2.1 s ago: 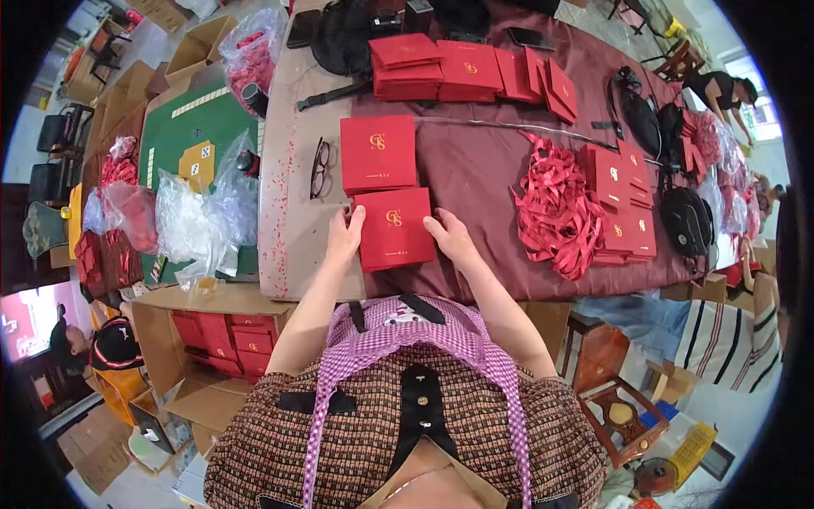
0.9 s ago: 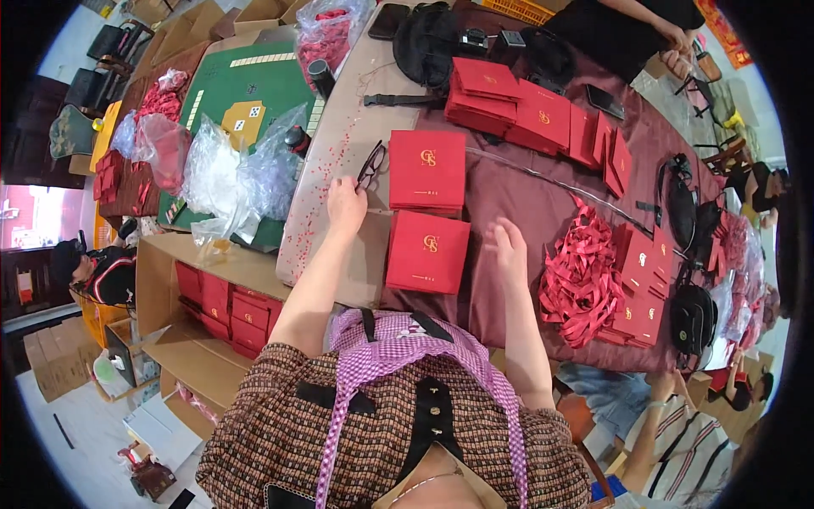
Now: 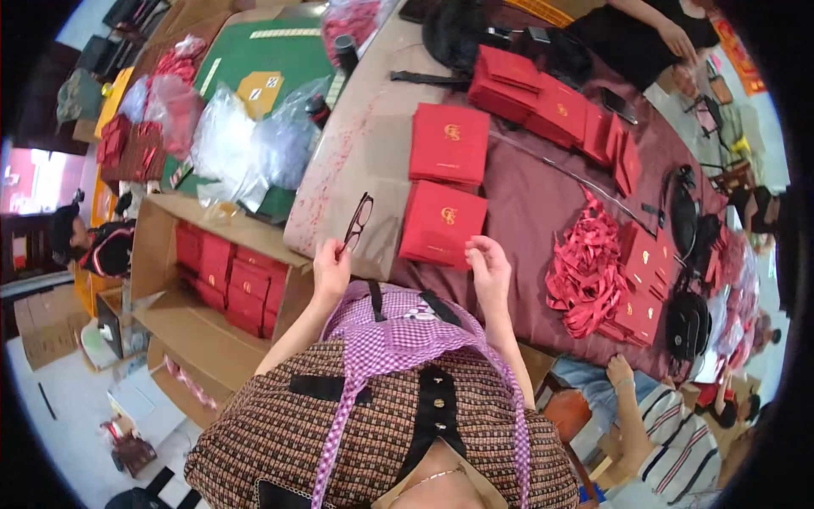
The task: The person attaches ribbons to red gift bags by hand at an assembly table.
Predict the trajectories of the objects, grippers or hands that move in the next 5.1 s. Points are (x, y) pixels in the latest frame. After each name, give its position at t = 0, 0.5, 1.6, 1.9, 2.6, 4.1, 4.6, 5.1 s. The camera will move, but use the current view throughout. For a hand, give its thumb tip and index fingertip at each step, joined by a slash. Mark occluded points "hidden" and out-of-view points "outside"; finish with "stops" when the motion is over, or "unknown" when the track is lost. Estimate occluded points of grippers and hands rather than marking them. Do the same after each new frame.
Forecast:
dark-framed eyeglasses: (360, 221) (354, 208) (265, 132) (280, 145) (278, 152) hidden hidden hidden
stack of flat red gift bags: (443, 225) (443, 225) (443, 225) (443, 225) (443, 225) (430, 233) (424, 241) (418, 244)
left hand: (344, 250)/(340, 247) (346, 239)/(341, 236) (267, 149)/(267, 150) (282, 160)/(281, 160) (270, 155)/(261, 156) (402, 224)/(407, 216) (401, 223)/(407, 214) (414, 237)/(412, 213)
right hand: (471, 250)/(474, 238) (484, 259)/(480, 253) (516, 293)/(512, 289) (519, 296)/(517, 293) (508, 287)/(507, 284) (435, 281)/(431, 236) (451, 255)/(447, 230) (438, 261)/(445, 218)

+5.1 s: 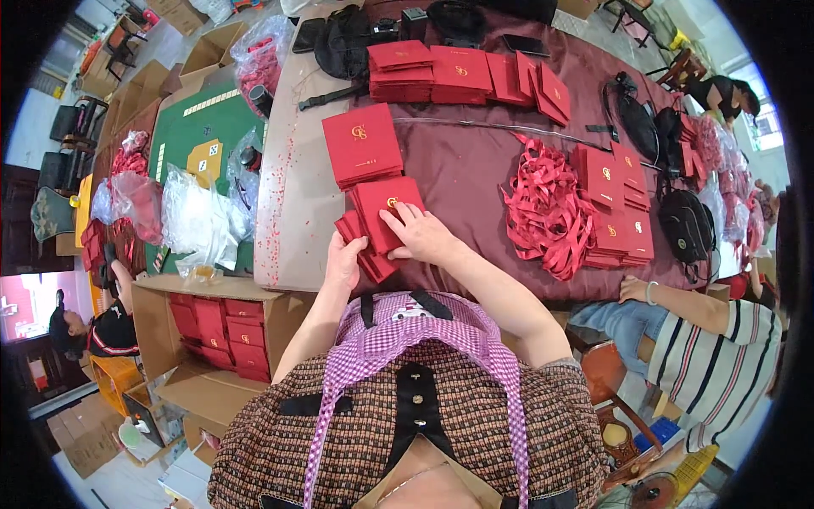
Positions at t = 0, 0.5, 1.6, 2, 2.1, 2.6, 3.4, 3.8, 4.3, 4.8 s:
stack of flat red gift bags: (371, 244) (359, 229) (367, 212) stops
small stack of flat red gift bags: (389, 214) (471, 195) (498, 224) (486, 227) stops
red gift bag with gold logo: (392, 211) (440, 203) (446, 237) (442, 237) (443, 236) (443, 234) stops
red satin ribbon: hidden hidden hidden hidden hidden (511, 198) (502, 227) (500, 226) (500, 224) (507, 221)
left hand: (365, 238)/(358, 217) (334, 239)/(330, 223) (427, 219)/(415, 208) (420, 217)/(417, 209) (419, 216)/(419, 210) (417, 215)/(422, 207) (420, 222)/(420, 211) (422, 220)/(421, 209) (426, 225)/(426, 214) (415, 216)/(424, 202)
right hand: (395, 254)/(386, 211) (453, 226)/(456, 203) (473, 239)/(483, 232) (513, 212)/(514, 208) (513, 212)/(515, 208) (497, 205)/(501, 198) (438, 224)/(442, 222) (438, 224)/(442, 222) (440, 224)/(448, 225) (455, 225)/(454, 216)

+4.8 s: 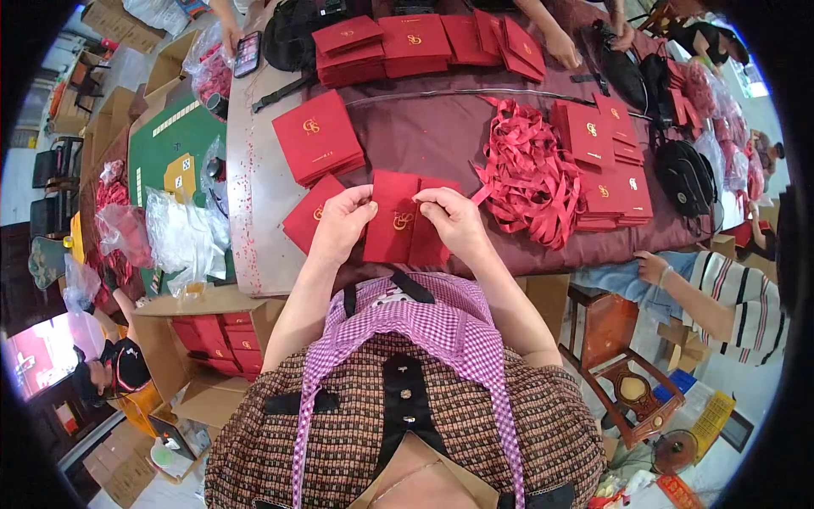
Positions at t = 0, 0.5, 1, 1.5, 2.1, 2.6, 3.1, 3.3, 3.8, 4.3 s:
red satin ribbon: (478, 197) (475, 201) (465, 199) (462, 200) (462, 200) (458, 196) (457, 192) (457, 195) hidden hidden
left hand: (376, 206)/(385, 189) (381, 209)/(386, 191) (388, 213)/(387, 196) (386, 213)/(387, 198) (372, 204)/(381, 189) (374, 208)/(382, 198) (377, 207)/(383, 199) (379, 211)/(384, 204) (382, 207)/(382, 202) (399, 206)/(399, 196)
right hand: (421, 209)/(420, 199) (410, 204)/(412, 198) (404, 203)/(412, 202) (403, 206)/(411, 205) (415, 212)/(419, 213) (404, 210)/(411, 211) (405, 205)/(412, 207) (406, 207)/(412, 210) (402, 203)/(407, 203) (416, 202)/(423, 205)

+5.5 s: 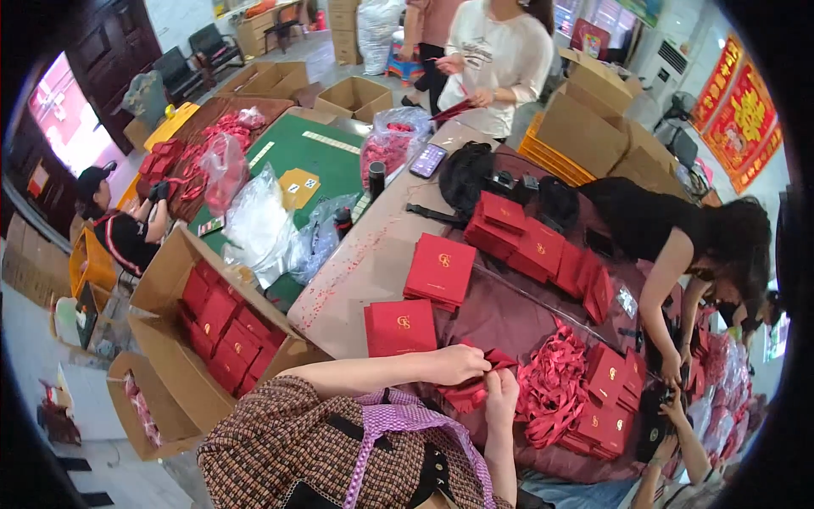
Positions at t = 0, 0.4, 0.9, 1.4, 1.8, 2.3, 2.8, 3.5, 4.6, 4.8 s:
red gift bag with gold logo: (476, 378) (473, 374) (464, 375) (455, 377) (449, 355) (462, 368) (456, 361) (476, 361) (481, 363) (483, 361)
red satin ribbon: hidden hidden hidden hidden (453, 336) (464, 350) (474, 343) (504, 344) (495, 347) (497, 346)
left hand: (480, 376)/(484, 371) (469, 374)/(468, 370) (459, 377)/(459, 373) (449, 359)/(452, 360) (427, 307)/(429, 309) (443, 354)/(446, 349) (438, 341)/(436, 337) (445, 356)/(454, 350) (456, 359)/(461, 353) (457, 360)/(461, 354)
right hand: (491, 374)/(489, 383) (473, 379)/(474, 384) (477, 380)/(478, 373) (471, 380)/(477, 377) (487, 367)/(490, 361) (486, 361)/(487, 354) (543, 387)/(540, 376) (484, 383)/(492, 376) (468, 374)/(476, 372) (467, 372)/(474, 371)

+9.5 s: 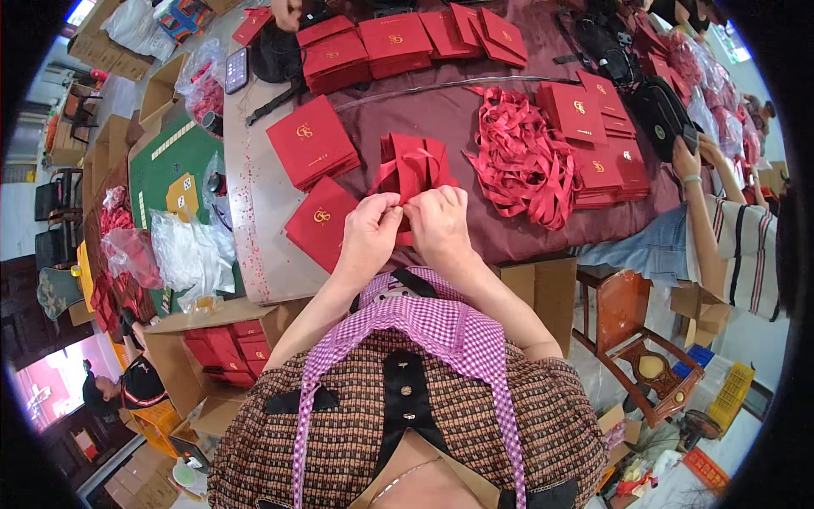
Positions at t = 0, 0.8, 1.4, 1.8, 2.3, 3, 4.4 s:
red gift bag with gold logo: (416, 181) (419, 232) (427, 238) (422, 237) (384, 232) (398, 195) (404, 206)
red satin ribbon: (404, 162) (397, 202) (394, 195) (411, 193) (358, 189) (360, 237) (341, 187)
left hand: (393, 208)/(395, 197) (396, 238)/(397, 234) (352, 199)/(371, 198) (402, 218)/(417, 212) (358, 206)/(364, 188) (358, 192)/(359, 189) (372, 200)/(367, 187)
right hand: (408, 210)/(414, 207) (420, 225)/(412, 205) (439, 223)/(440, 219) (447, 195)/(452, 187) (408, 229)/(421, 180) (449, 175)/(451, 165) (400, 211)/(398, 206)

